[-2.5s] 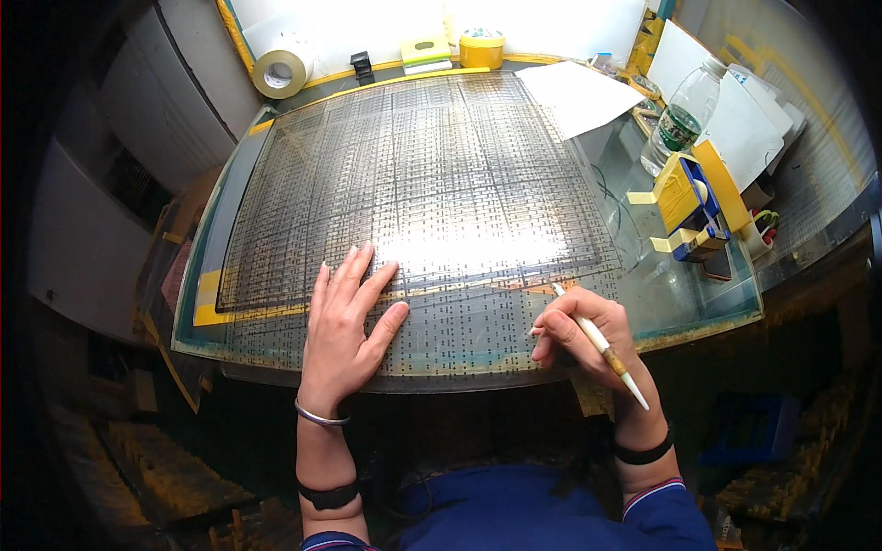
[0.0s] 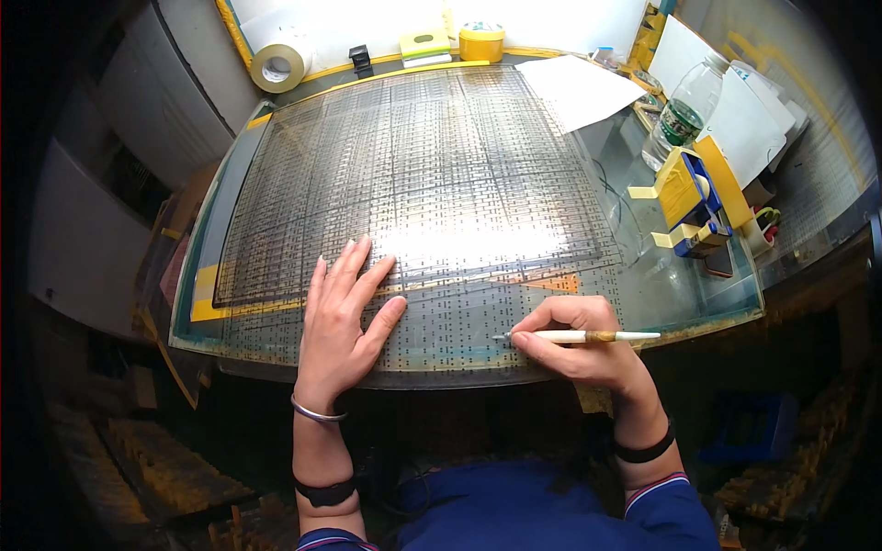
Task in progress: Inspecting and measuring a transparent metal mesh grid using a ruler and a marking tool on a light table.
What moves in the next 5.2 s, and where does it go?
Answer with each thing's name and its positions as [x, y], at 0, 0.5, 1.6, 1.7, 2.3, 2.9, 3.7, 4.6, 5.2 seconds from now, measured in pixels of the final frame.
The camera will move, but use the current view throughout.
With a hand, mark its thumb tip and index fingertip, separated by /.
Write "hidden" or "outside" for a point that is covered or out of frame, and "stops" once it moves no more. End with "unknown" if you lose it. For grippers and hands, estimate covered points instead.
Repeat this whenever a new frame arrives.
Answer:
right hand: [518, 333]/[520, 327] [519, 336]/[520, 329] [517, 342]/[520, 337] [517, 342]/[520, 337] [520, 340]/[522, 335] [520, 341]/[520, 334] [521, 347]/[524, 342] [521, 349]/[528, 346] [519, 339]/[525, 333]

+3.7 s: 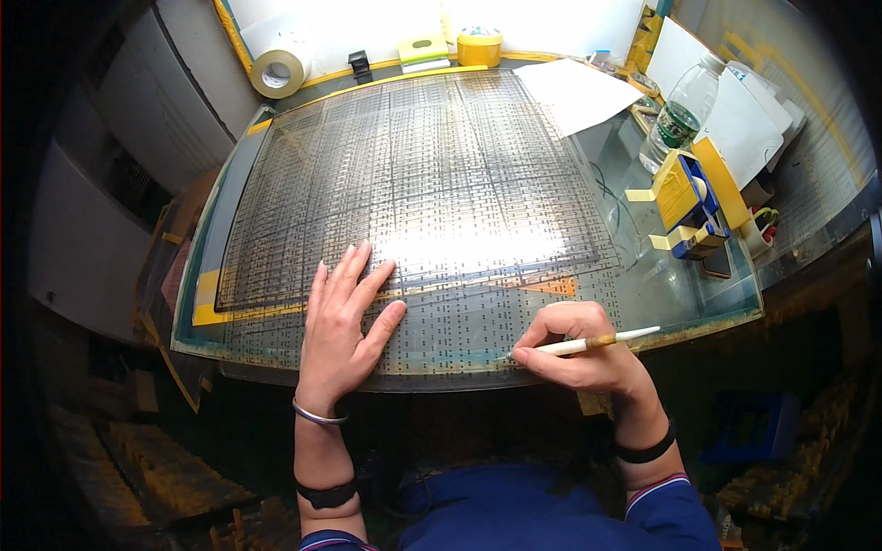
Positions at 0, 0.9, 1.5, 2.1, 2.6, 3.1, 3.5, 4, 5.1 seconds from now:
white pen-style craft knife with brown band: [582, 344] [586, 343] [583, 337] [580, 340] [568, 329] [574, 325] [575, 342] [569, 328] [582, 335]
right hand: [519, 350]/[522, 345] [520, 352]/[527, 349] [517, 342]/[523, 336] [524, 345]/[521, 335] [520, 323]/[518, 307] [522, 327]/[521, 306] [522, 354]/[517, 341] [521, 329]/[520, 311] [520, 350]/[521, 340]

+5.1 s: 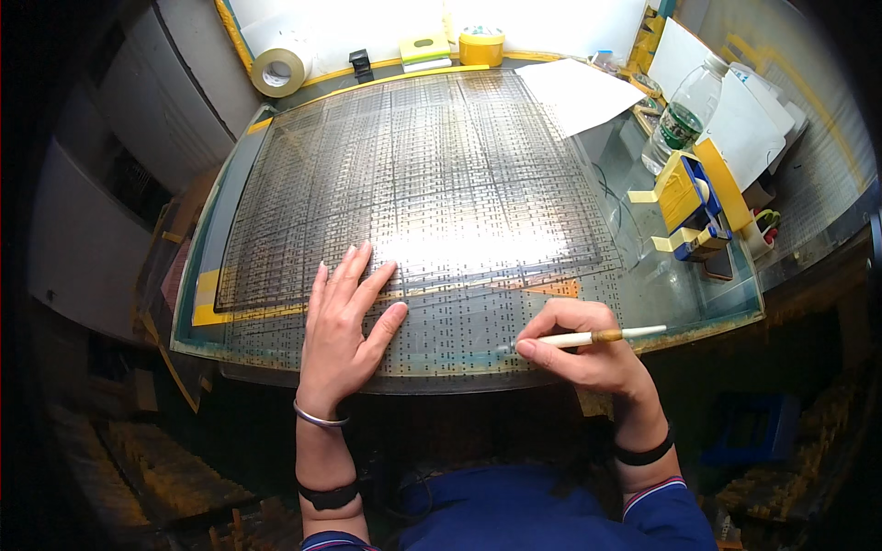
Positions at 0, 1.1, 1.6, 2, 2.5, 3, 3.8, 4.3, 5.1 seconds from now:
right hand: [522, 352]/[523, 342] [523, 337]/[522, 322] [523, 337]/[523, 317] [525, 355]/[530, 351] [520, 331]/[521, 317] [529, 323]/[526, 310] [526, 325]/[527, 308] [524, 348]/[527, 340] [522, 343]/[527, 336]

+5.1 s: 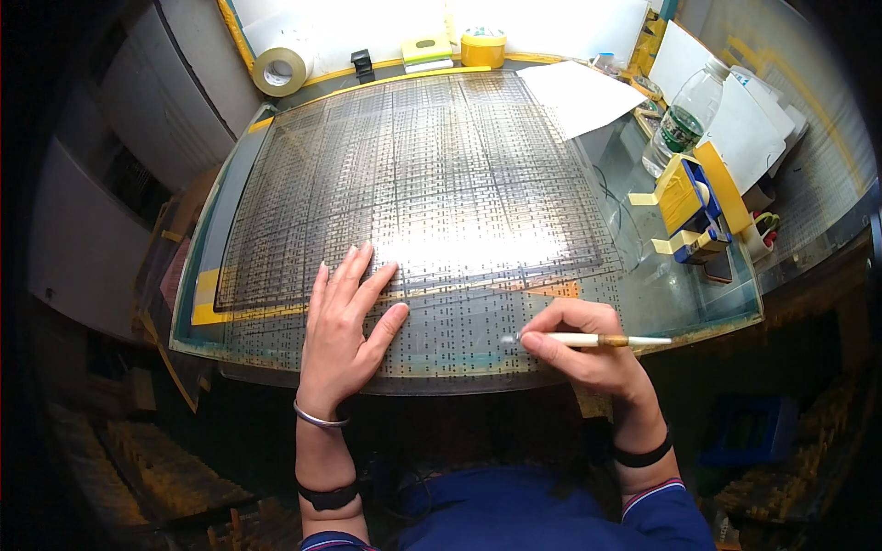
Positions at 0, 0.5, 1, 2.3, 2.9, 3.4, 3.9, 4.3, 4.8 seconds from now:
white pen-style craft knife with brown band: [587, 339] [591, 344] [596, 323] [625, 339] [618, 336] [592, 332] stops
right hand: [523, 345]/[528, 337] [524, 356]/[534, 352] [561, 294]/[547, 278] [581, 302]/[564, 319] [562, 303]/[552, 277] [538, 319]/[542, 308] [540, 319]/[543, 305] stops

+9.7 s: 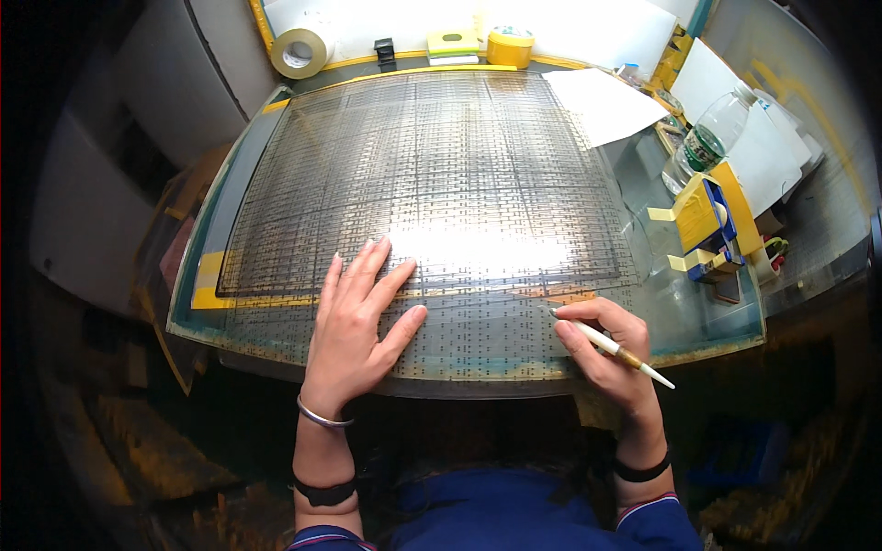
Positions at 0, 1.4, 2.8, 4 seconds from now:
white pen-style craft knife with brown band: [609, 346] [614, 347] [640, 338] hidden
right hand: [557, 328]/[562, 315] [555, 329]/[568, 331] [572, 334]/[612, 361] unknown

